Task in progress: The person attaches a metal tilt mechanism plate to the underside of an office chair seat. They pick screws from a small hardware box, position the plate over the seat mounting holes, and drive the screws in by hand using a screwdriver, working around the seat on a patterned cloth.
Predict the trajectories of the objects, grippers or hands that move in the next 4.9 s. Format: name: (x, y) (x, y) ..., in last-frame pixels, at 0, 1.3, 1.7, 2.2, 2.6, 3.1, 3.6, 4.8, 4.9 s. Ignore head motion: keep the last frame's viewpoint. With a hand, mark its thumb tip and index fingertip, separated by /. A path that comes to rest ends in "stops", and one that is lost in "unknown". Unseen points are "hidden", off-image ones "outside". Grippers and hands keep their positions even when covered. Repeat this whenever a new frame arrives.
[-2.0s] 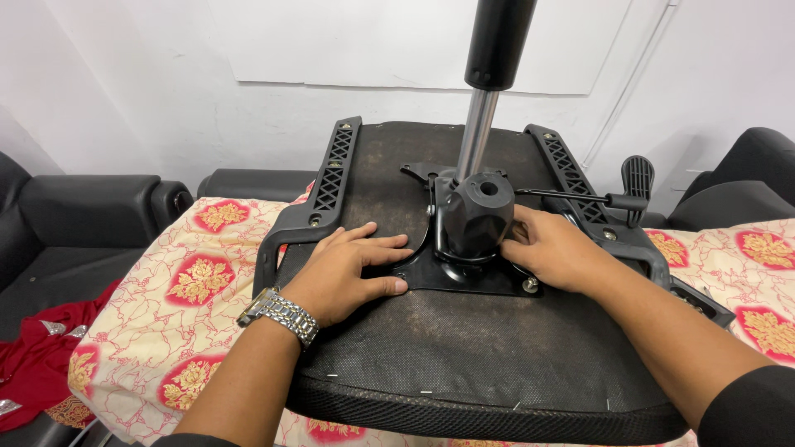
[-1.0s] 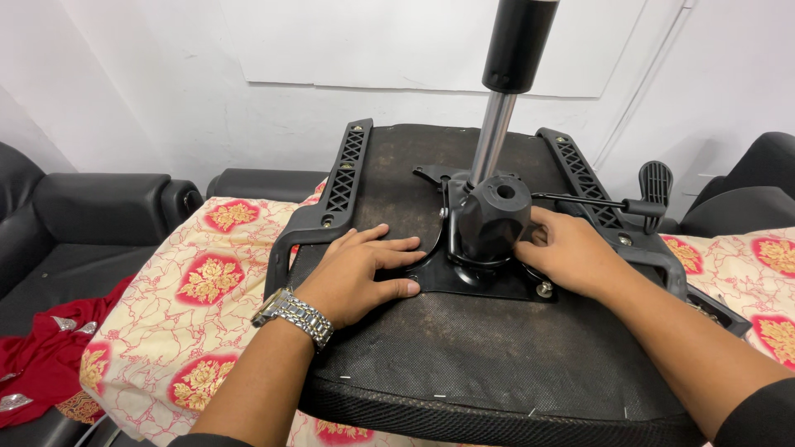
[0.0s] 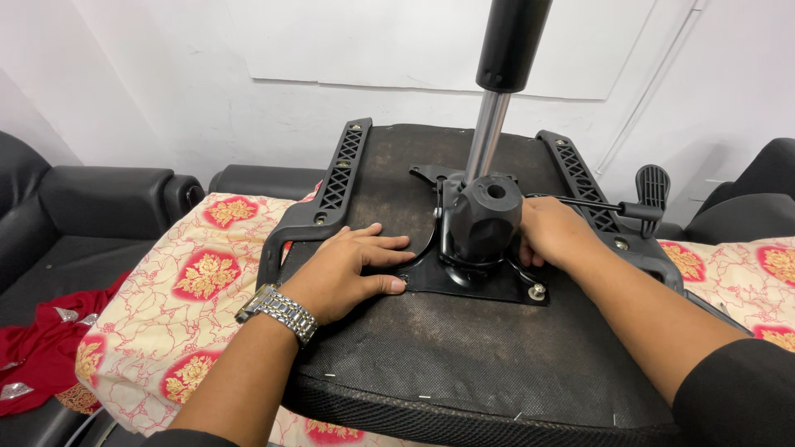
right hand: (507, 204)/(513, 237) (531, 190)/(531, 209) (526, 192)/(524, 205) (522, 211)/(524, 180) (509, 209)/(507, 198) (502, 208)/(500, 192) (503, 202)/(490, 198) (497, 215)/(489, 198) (498, 214)/(490, 198)

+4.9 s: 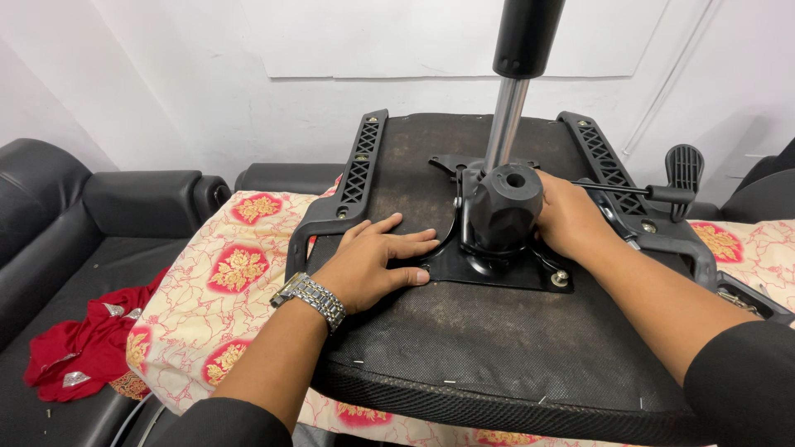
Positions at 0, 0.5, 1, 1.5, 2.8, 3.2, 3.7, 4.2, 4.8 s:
left hand: (426, 282)/(436, 247) (427, 275)/(432, 248) (457, 218)/(452, 210) (455, 219)/(451, 210) (448, 242)/(450, 236) (446, 244)/(450, 233) (445, 240)/(450, 232) (441, 246)/(449, 234) (443, 248)/(451, 233)
right hand: (520, 202)/(512, 186) (531, 196)/(523, 182) (536, 197)/(545, 209) (530, 203)/(540, 229) (527, 201)/(535, 228) (531, 205)/(534, 227) (550, 289)/(548, 249) (551, 283)/(546, 248) (552, 282)/(549, 253)

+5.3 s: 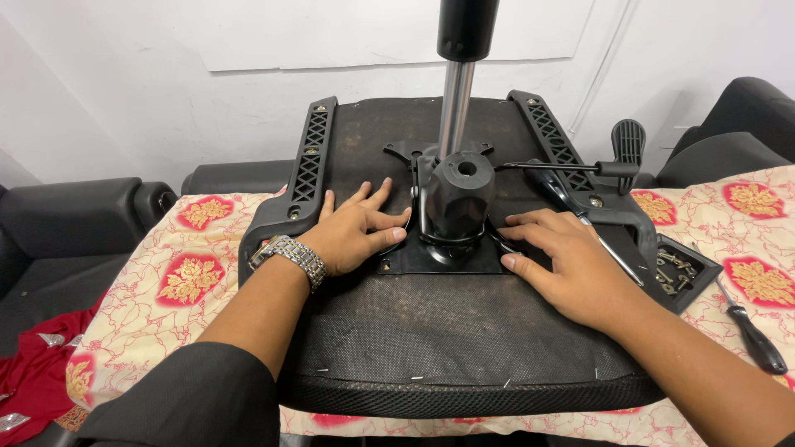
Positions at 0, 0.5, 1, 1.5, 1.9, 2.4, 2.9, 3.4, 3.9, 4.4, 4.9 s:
small brass-colored screw: hidden hidden hidden hidden hidden hidden hidden hidden hidden (644, 270) (714, 133)
left hand: (405, 237)/(411, 220) (403, 234)/(410, 220) (402, 237)/(407, 223) (403, 231)/(406, 221) (400, 205)/(401, 199) (641, 289)/(624, 288) (629, 280)/(614, 285) (627, 282)/(609, 285) (626, 285)/(605, 290) (630, 288)/(606, 292) (634, 298)/(617, 300)
right hand: (509, 263)/(505, 235) (500, 214)/(495, 195) (490, 211)/(486, 209) (485, 207)/(480, 196) (645, 240)/(625, 225) (668, 295)/(658, 289) (637, 281)/(637, 279) (651, 283)/(640, 270) (640, 288)/(637, 278) (653, 274)/(656, 267) (703, 141)/(708, 129)

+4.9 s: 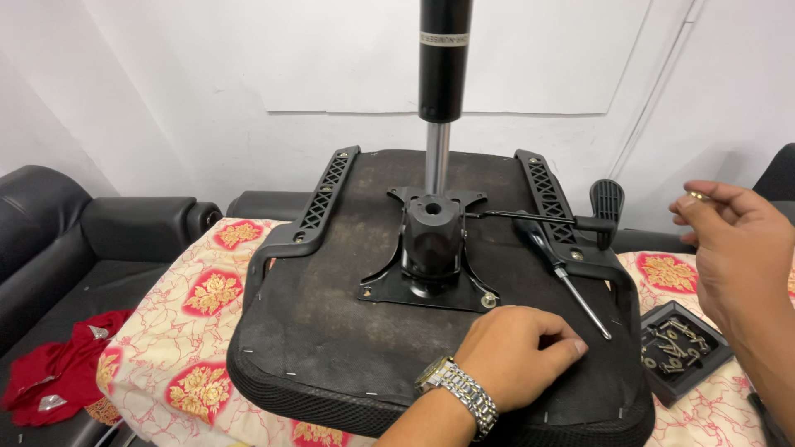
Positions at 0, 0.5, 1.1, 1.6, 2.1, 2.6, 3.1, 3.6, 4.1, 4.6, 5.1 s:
small brass-colored screw: (694, 196) (494, 158) (425, 181) (402, 184) (401, 187) (395, 188) stops
left hand: (583, 347)/(574, 348) (427, 240)/(433, 248) (400, 224)/(400, 203) (397, 219)/(393, 191) stops
right hand: (683, 204)/(690, 191) (504, 149)/(493, 148) (424, 173)/(423, 176) (406, 170)/(401, 176) (405, 175)/(401, 182) (387, 180)/(403, 181) (397, 181)/(400, 182) (392, 180)/(414, 183) (391, 184)/(402, 181) (398, 182)/(397, 173) (394, 184)/(402, 187)

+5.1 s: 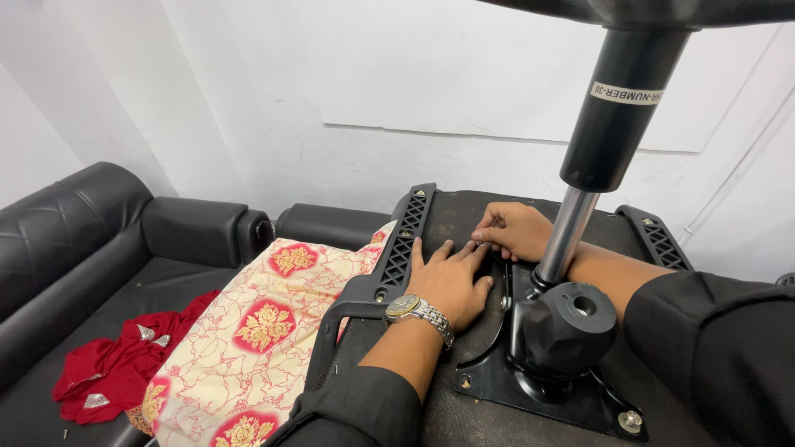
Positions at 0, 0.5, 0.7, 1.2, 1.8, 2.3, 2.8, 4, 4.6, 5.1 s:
black-handled screwdriver: hidden hidden hidden hidden hidden hidden hidden hidden (745, 395) (738, 375)
right hand: (477, 233)/(483, 236) (480, 232)/(488, 230) (488, 230)/(477, 223) (486, 233)/(476, 232) (478, 238)/(482, 228) (484, 237)/(476, 220) (480, 237)/(473, 237) (484, 219)/(498, 240) outside (722, 382)/(736, 363)

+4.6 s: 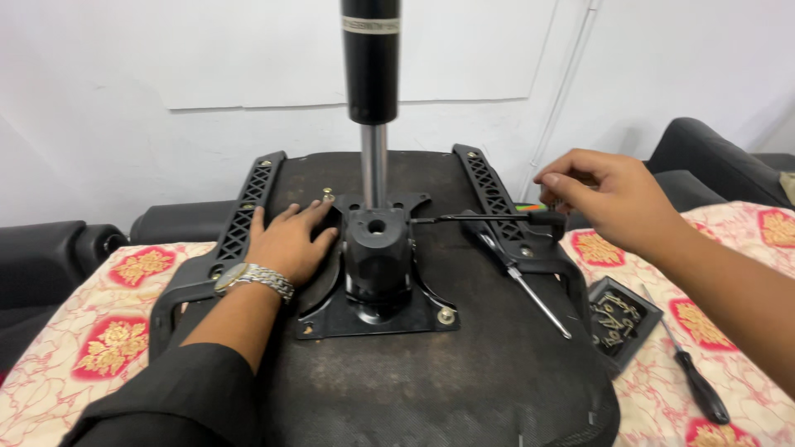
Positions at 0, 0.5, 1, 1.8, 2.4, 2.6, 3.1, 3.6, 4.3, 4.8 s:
black-handled screwdriver: (512, 269) (506, 256) (520, 264) (311, 126) (295, 127) (296, 124) stops
left hand: (332, 233)/(328, 203) (334, 249)/(317, 206) (329, 247)/(314, 211) (308, 198)/(296, 192) (312, 193)/(311, 193) stops
right hand: (554, 178)/(545, 184) (493, 264)/(503, 247) (502, 263)/(455, 209) (301, 90)/(306, 81) (280, 89)/(285, 69) (279, 96)/(281, 41) (270, 61)/(267, 43) (275, 41)/(260, 23) (265, 52)/(245, 19) (271, 61)/(254, 32)

